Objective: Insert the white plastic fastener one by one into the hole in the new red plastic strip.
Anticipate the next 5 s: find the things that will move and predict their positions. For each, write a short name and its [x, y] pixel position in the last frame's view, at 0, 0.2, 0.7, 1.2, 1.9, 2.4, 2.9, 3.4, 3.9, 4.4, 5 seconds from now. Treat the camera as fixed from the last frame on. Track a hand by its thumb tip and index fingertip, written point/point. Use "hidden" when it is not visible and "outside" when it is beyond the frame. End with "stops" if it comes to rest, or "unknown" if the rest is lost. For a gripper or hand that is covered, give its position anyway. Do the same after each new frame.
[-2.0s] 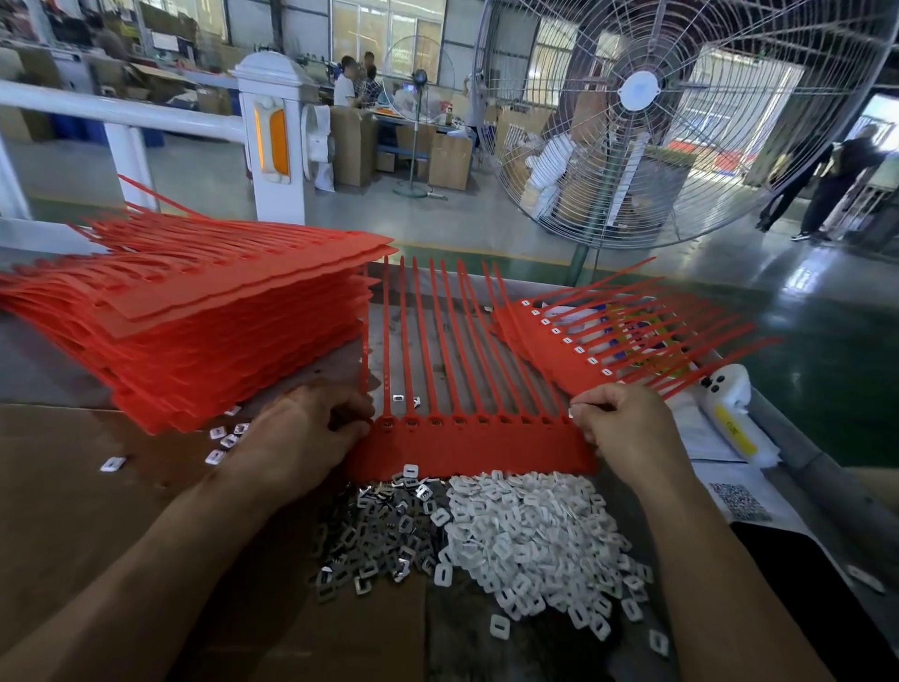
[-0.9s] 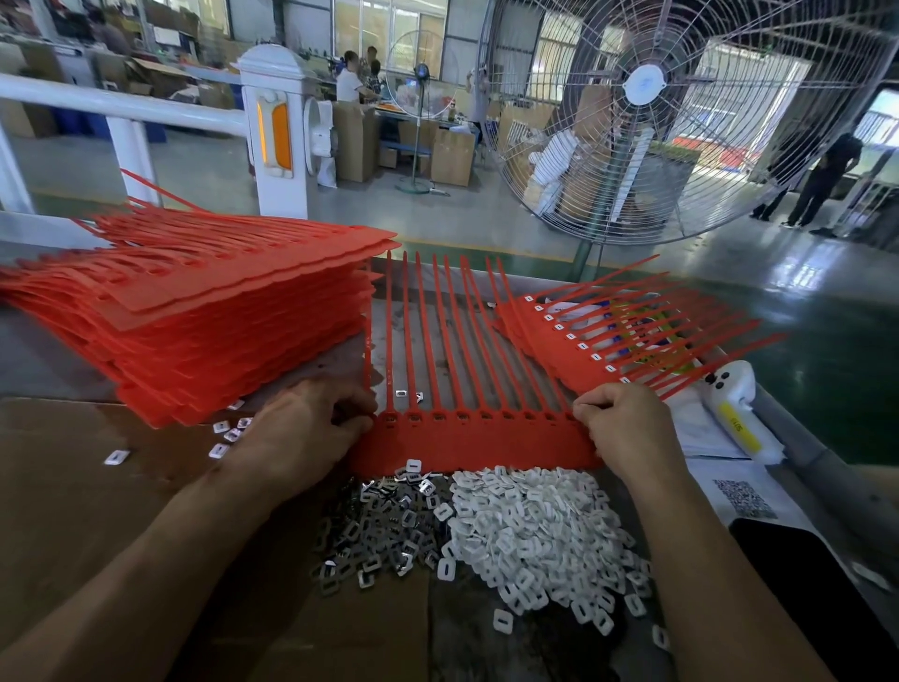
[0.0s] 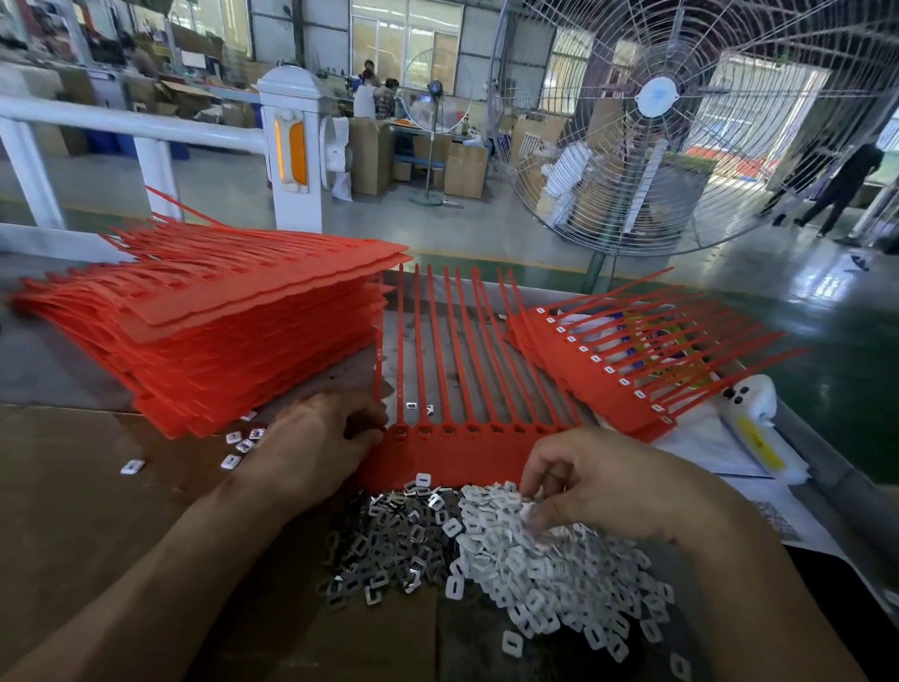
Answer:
white plastic fastener: hidden hidden [502, 461] [447, 425] [444, 428] [371, 417] hidden hidden hidden hidden hidden
white plastic fastener: hidden hidden hidden hidden hidden [464, 434] [465, 437] [466, 438] [466, 432] [443, 424] [447, 418]
left hand: [379, 428]/[388, 416] [381, 431]/[391, 418] [380, 414]/[388, 403] [433, 429]/[445, 418] [443, 437]/[457, 423] [372, 415]/[375, 415] [379, 429]/[387, 413] [367, 429]/[395, 421] [385, 418]/[402, 404] [431, 432]/[449, 419] [443, 431]/[445, 426]
right hand: [517, 528]/[519, 496] [512, 507]/[517, 498] [493, 459]/[500, 464] [444, 428]/[443, 441] [449, 428]/[447, 437] [463, 432]/[462, 438] [461, 434]/[464, 443] [463, 433]/[466, 441] [466, 427]/[464, 436] [440, 417]/[434, 420] [448, 414]/[441, 419]

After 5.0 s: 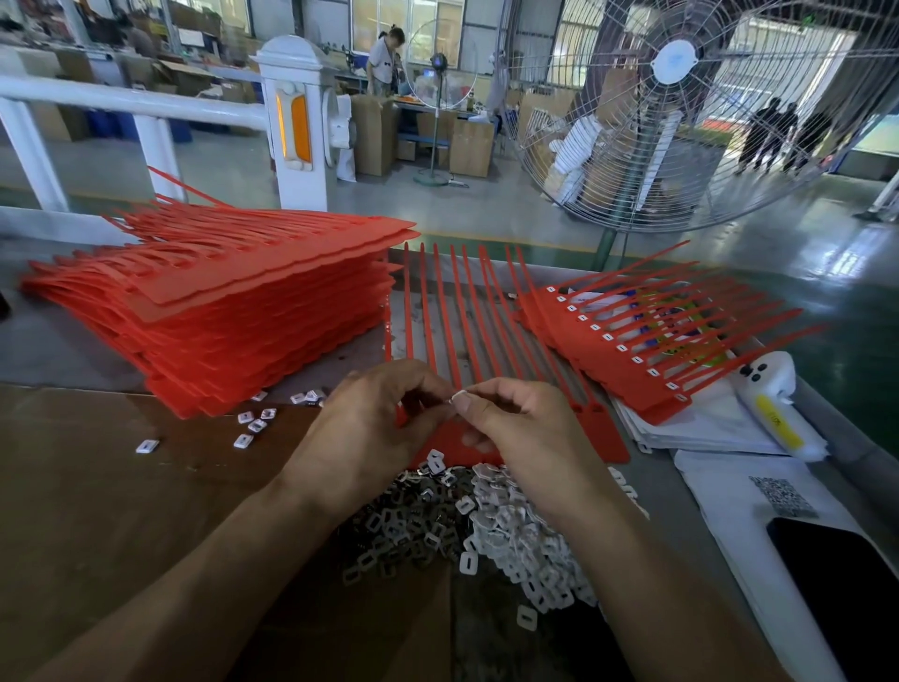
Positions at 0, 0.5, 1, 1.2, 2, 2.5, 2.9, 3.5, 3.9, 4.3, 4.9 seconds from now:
white plastic fastener: [457, 397] [460, 395] [445, 397] [423, 405] [413, 411] stops
white plastic fastener: hidden hidden [478, 383] [484, 382] [479, 396] [477, 397] [472, 405] [460, 393] [455, 403] [453, 390] [451, 377]
left hand: [453, 410]/[455, 404] [456, 403]/[451, 408] [448, 398]/[440, 394] [428, 399]/[422, 394] [414, 400]/[412, 401] [415, 405]/[422, 398] [417, 415]/[426, 401] [433, 401]/[440, 373] [454, 408]/[455, 390] [450, 390]/[452, 390] [415, 373]/[420, 386]
right hand: [458, 393]/[451, 398] [460, 389]/[450, 396] [477, 379]/[465, 394] [482, 380]/[472, 390] [476, 391]/[467, 407] [473, 394]/[467, 408] [473, 387]/[465, 412] [466, 377]/[458, 395] [460, 382]/[445, 406] [464, 377]/[449, 403] [451, 386]/[445, 370]

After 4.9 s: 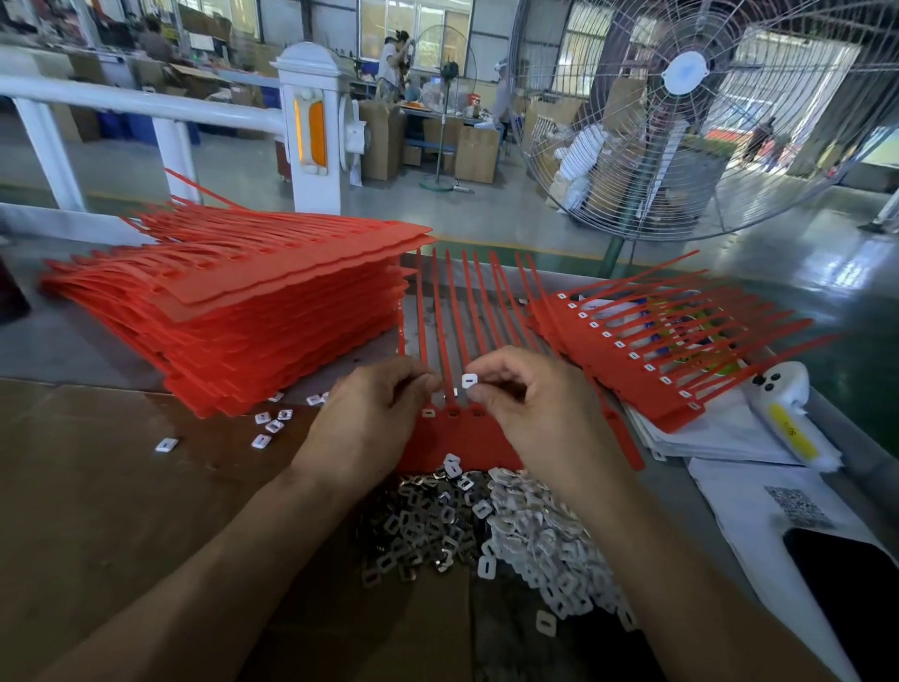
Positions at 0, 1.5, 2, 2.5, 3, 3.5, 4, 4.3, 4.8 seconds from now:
white plastic fastener: [469, 381] [448, 416] stops
white plastic fastener: hidden hidden hidden hidden [498, 474] [509, 462] [490, 413] [479, 417] [477, 416]
left hand: [434, 376]/[438, 389] [416, 406]/[421, 396] stops
right hand: [469, 390]/[463, 373] [465, 414]/[440, 406] [466, 434]/[443, 410] [490, 431]/[454, 403] [496, 476]/[491, 462] [506, 450]/[503, 457] [496, 412]/[486, 407] [488, 414]/[473, 408] [486, 410]/[471, 405]

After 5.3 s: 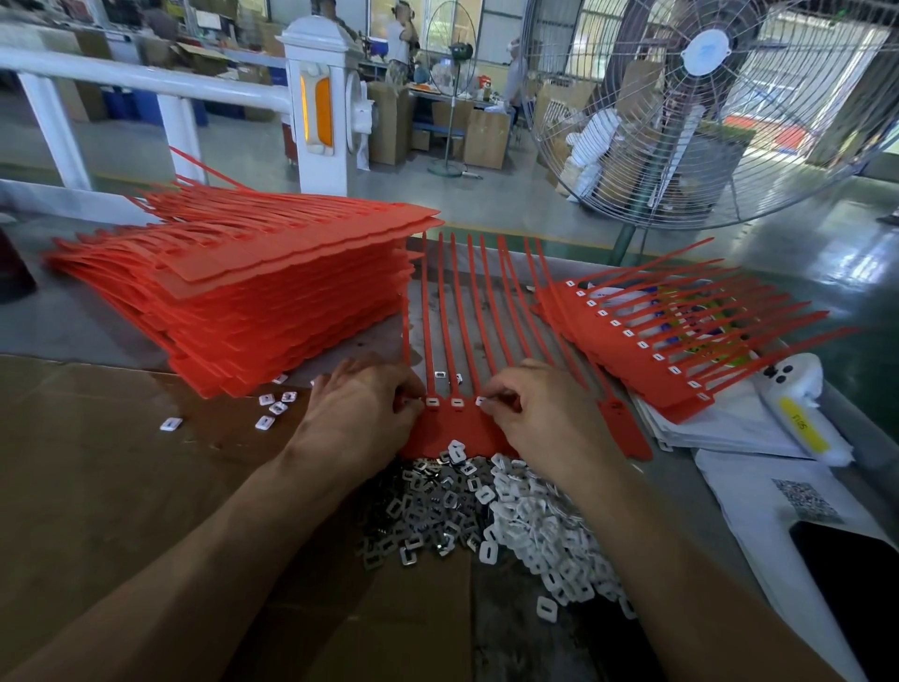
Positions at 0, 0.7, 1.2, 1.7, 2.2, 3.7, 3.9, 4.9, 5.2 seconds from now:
white plastic fastener: hidden hidden hidden hidden [503, 461] [508, 399] stops
right hand: [481, 395]/[479, 387] [499, 405]/[472, 387] [501, 408]/[468, 388] [526, 410]/[509, 409] [501, 459]/[515, 462] [516, 393]/[506, 385] [512, 395]/[500, 391] [526, 403]/[497, 397] [525, 413]/[502, 397]

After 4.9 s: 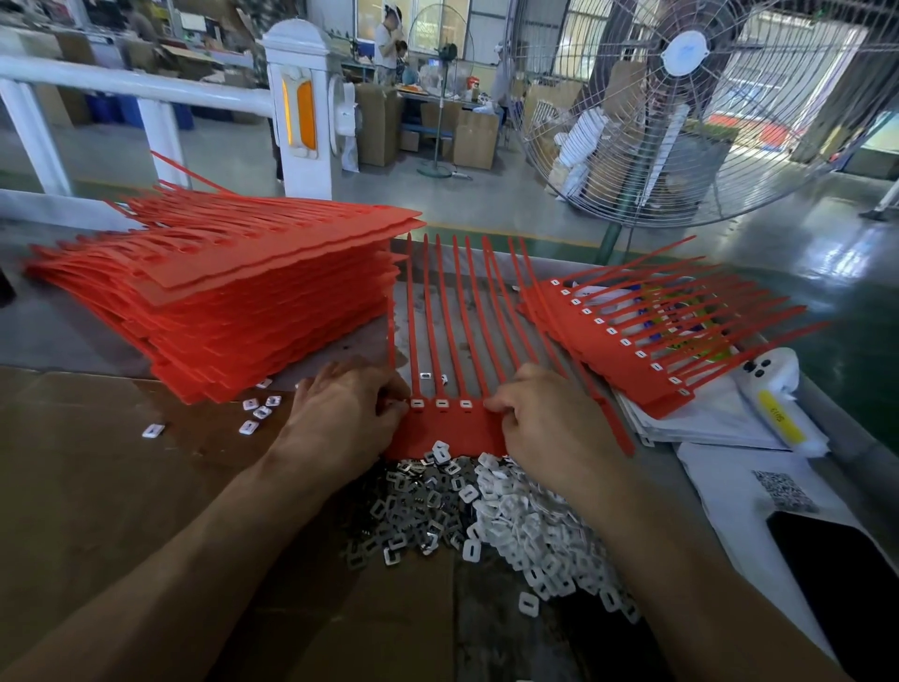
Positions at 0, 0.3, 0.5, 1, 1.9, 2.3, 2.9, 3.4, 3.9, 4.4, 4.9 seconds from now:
white plastic fastener: hidden hidden hidden [510, 461] [514, 398] stops
right hand: [510, 401]/[481, 396] [509, 412]/[486, 396] [511, 430]/[508, 430] [509, 458]/[517, 455] [512, 395]/[505, 387] [511, 397]/[498, 387] [528, 399]/[510, 389] [531, 405]/[507, 402] [533, 412]/[505, 398] [533, 442]/[524, 438] [522, 468]/[526, 463]

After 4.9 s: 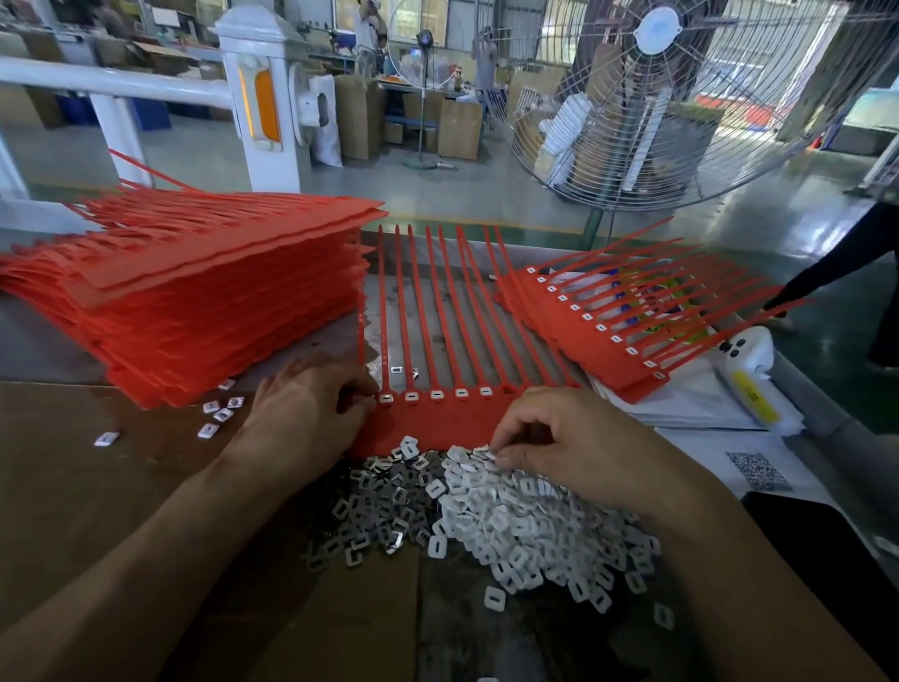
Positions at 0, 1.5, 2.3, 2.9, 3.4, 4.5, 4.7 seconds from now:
white plastic fastener: [492, 456] [504, 391] stops
right hand: [490, 460]/[494, 455] [506, 383]/[495, 374] [528, 396]/[500, 388] [532, 396]/[511, 384] [521, 436]/[515, 435] [542, 370]/[536, 377] [535, 374]/[528, 384]

